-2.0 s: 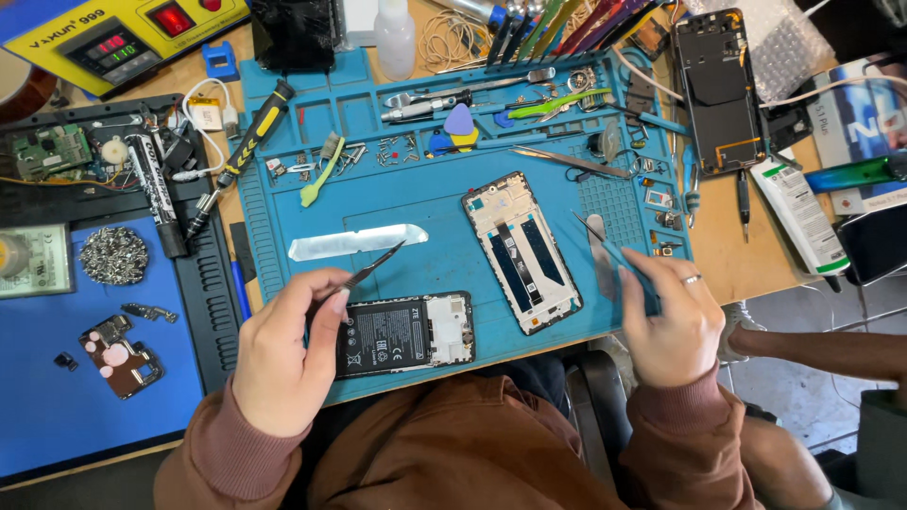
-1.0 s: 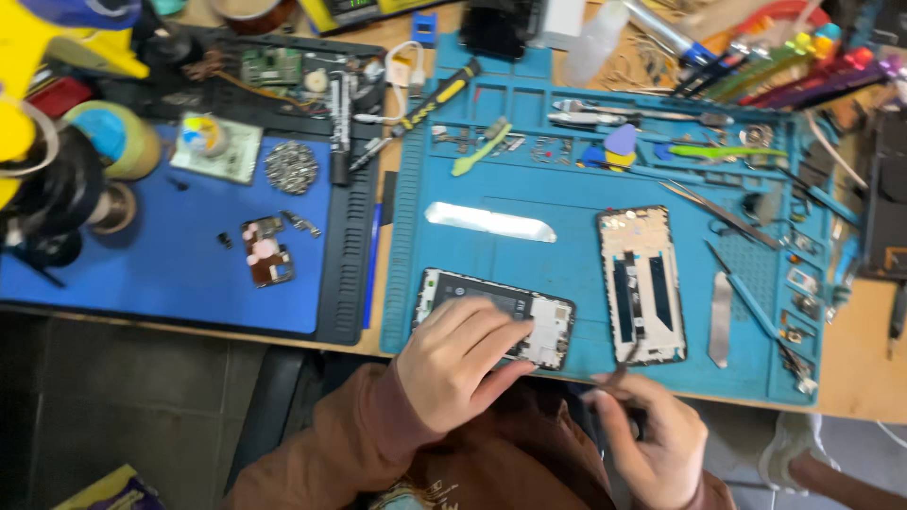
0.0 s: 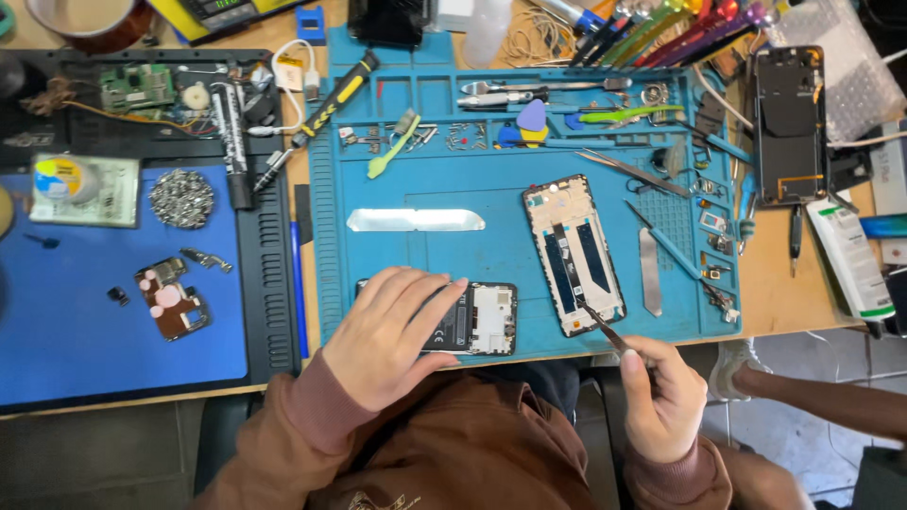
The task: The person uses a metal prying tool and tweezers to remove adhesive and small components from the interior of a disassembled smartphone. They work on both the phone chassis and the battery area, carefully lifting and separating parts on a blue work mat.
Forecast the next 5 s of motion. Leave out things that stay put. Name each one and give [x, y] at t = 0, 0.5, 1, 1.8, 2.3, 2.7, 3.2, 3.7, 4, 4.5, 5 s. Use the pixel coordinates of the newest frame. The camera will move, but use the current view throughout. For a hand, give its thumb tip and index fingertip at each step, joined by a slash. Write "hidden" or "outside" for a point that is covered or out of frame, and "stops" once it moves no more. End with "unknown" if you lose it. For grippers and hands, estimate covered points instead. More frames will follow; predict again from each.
dark metal tweezers: [615, 340] [627, 353] [590, 399] [590, 333] [558, 287] [550, 281] [558, 283] [557, 295] [551, 297] [544, 292] [540, 294]
phone screen frame with black strips: [574, 255] [574, 255] [558, 265] stops
left hand: [463, 356]/[461, 285] [468, 350]/[463, 284] [467, 339]/[458, 278] [474, 342]/[476, 296] [474, 340]/[478, 293] [472, 337]/[475, 281] [474, 339]/[462, 283] [473, 338]/[465, 286] [473, 338]/[464, 285] [476, 333]/[474, 297] [473, 334]/[468, 300]
right hand: [633, 356]/[623, 343] [560, 342]/[634, 348] [519, 340]/[597, 367] [613, 342]/[620, 333] [569, 289]/[579, 285] [573, 278]/[572, 278] [585, 273]/[580, 281] [596, 270]/[569, 290] [573, 290]/[569, 290] stops

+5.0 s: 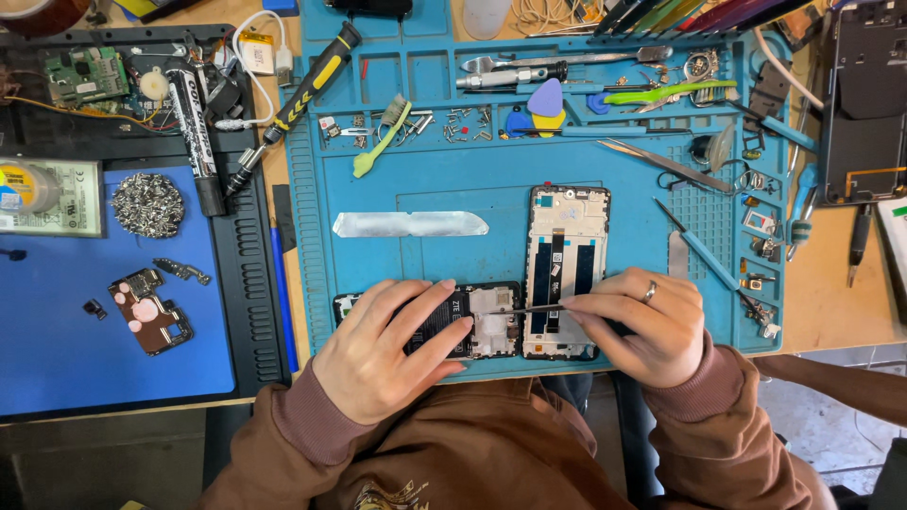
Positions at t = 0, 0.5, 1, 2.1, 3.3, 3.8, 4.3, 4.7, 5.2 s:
dark metal tweezers: [544, 309] [538, 308] [535, 310] [537, 315] [534, 314] [534, 314] [535, 314] [544, 319] [621, 310]
phone chassis with black battery: [428, 323] [428, 324] [429, 323] [426, 326] [428, 323] [428, 324] [428, 323] [430, 324] [413, 309]
left hand: [469, 355]/[462, 321] [467, 361]/[429, 347] [466, 361]/[425, 351] [465, 362]/[424, 354] [468, 364]/[425, 354] [467, 362]/[426, 353] [468, 365]/[427, 352] [467, 366]/[425, 352] [455, 346]/[421, 335]
right hand: [577, 301]/[570, 304] [571, 297]/[563, 303] [567, 302]/[559, 304] [569, 304]/[562, 308] [563, 306]/[556, 306] [564, 306]/[555, 306] [567, 307]/[555, 306] [565, 315]/[564, 312] [650, 314]/[647, 301]

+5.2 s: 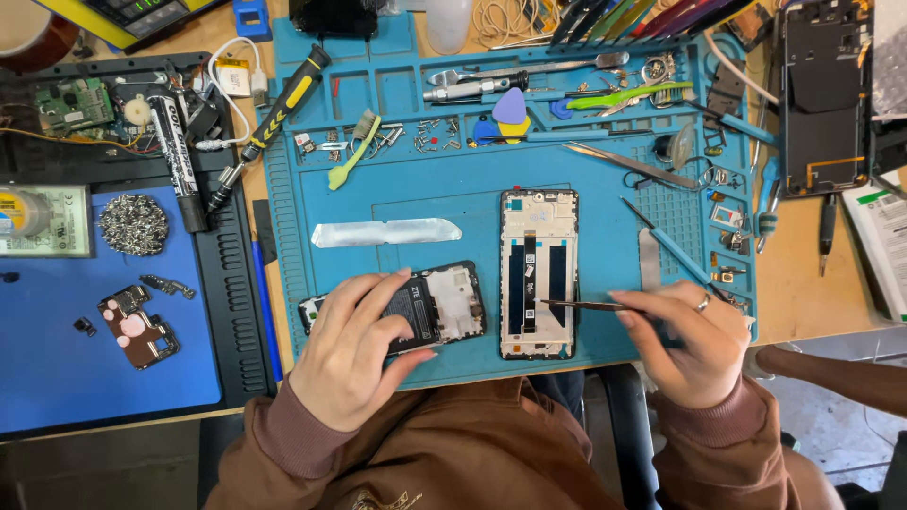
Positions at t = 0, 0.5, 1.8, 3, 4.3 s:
dark metal tweezers: [597, 305] [636, 312] [733, 326] [616, 369] [586, 368]
phone screen frame with black strips: [539, 273] [539, 273] [547, 333] [524, 354] [528, 355]
left hand: [434, 346]/[399, 337] [459, 358]/[428, 304] [563, 374]/[564, 291] [534, 389]/[548, 342] [545, 381]/[548, 345]
right hand: [625, 308]/[621, 295] [665, 315]/[663, 310] [748, 343]/[757, 336] [642, 386]/[636, 372] [645, 397]/[600, 373]

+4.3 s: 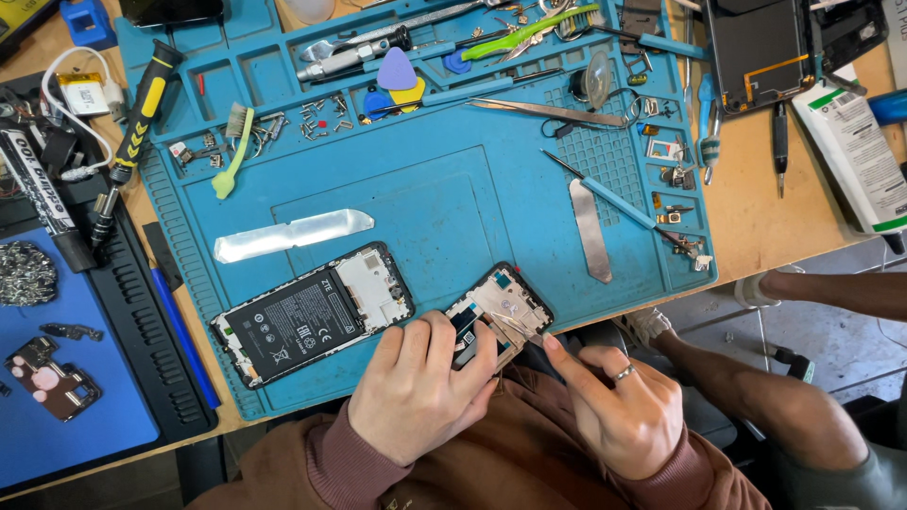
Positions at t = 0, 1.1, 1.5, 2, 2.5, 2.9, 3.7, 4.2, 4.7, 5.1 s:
dark metal tweezers: [536, 340] [570, 334] [544, 347] [540, 346] [537, 352] [536, 351] [576, 354] [593, 354] [550, 377] [527, 393]
phone screen frame with black strips: [473, 337] [468, 345] [469, 345] [470, 343] [469, 344] [468, 344] [468, 347] [465, 383] [444, 423] [447, 436]
left hand: [490, 362]/[483, 326] [487, 373]/[478, 334] [489, 370]/[474, 328] [490, 371]/[476, 329] [488, 374]/[476, 329] [487, 374]/[475, 330] [486, 378]/[473, 332] [475, 421]/[475, 376] [454, 445]/[471, 415] [468, 457]/[466, 431]
right hand: [601, 361]/[550, 344] [598, 348]/[590, 338] [574, 369]/[565, 350] [567, 370]/[559, 349] [574, 373]/[552, 362] [572, 373]/[549, 365] [596, 377]/[590, 360] [627, 353]/[613, 342] [559, 383]/[575, 350] [533, 397]/[560, 363]

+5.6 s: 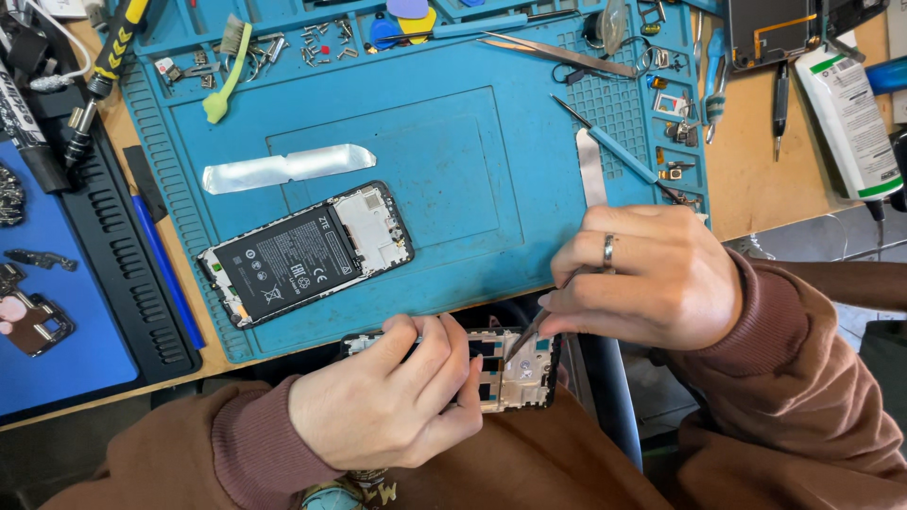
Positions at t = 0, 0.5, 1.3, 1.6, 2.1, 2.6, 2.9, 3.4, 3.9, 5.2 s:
dark metal tweezers: [533, 327] [543, 320] [590, 279] [596, 239] [560, 221] [556, 219] [556, 217] [563, 212] [608, 226] [586, 271]
phone screen frame with black strips: [451, 371] [448, 367] [457, 295] [473, 270] [475, 269] [476, 268] [475, 268] [475, 269] [484, 265] [497, 254]
left hand: [471, 390]/[470, 370] [475, 381]/[467, 364] [477, 310]/[466, 289] [497, 306]/[479, 261] [500, 302]/[482, 259] [503, 303]/[482, 258] [502, 303]/[481, 258] [502, 305]/[482, 259] [515, 296]/[486, 255] [521, 296]/[496, 248]
right hand: [540, 326]/[565, 304] [549, 320]/[575, 294] [608, 280]/[615, 270] [592, 241]/[624, 235] [559, 218]/[582, 210] [556, 219]/[581, 209] [553, 219]/[577, 208] [558, 213]/[587, 201] [627, 224]/[619, 218] [624, 275]/[607, 273]

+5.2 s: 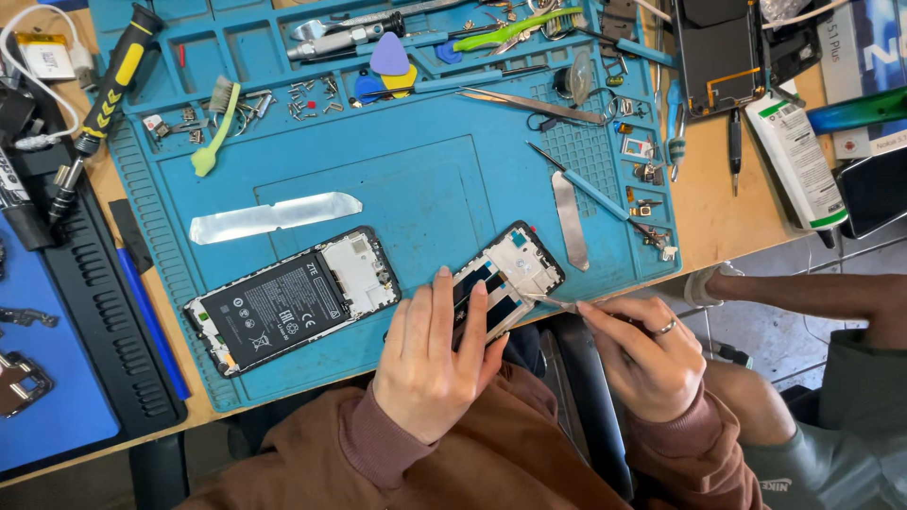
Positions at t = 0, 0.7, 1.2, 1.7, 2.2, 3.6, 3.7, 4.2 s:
dark metal tweezers: [567, 305] [646, 311] [669, 367] [684, 366] [608, 258] [547, 251] [548, 253] [595, 351]
phone screen frame with black strips: [482, 295] [458, 325] [444, 329] [444, 329] [453, 331] [454, 332] [453, 330] [434, 305]
left hand: [507, 335]/[481, 289] [482, 364]/[471, 314] [471, 374]/[455, 317] [470, 379]/[453, 320] [479, 354]/[470, 322] [482, 333]/[469, 318] [480, 336]/[471, 316] [455, 354]/[433, 297]
right hand: [603, 308]/[586, 307] [653, 325]/[664, 307] [727, 368]/[755, 386] [704, 371]/[820, 336] [598, 277]/[670, 180] [535, 269]/[575, 183] [537, 273]/[576, 187] [654, 420]/[640, 393]

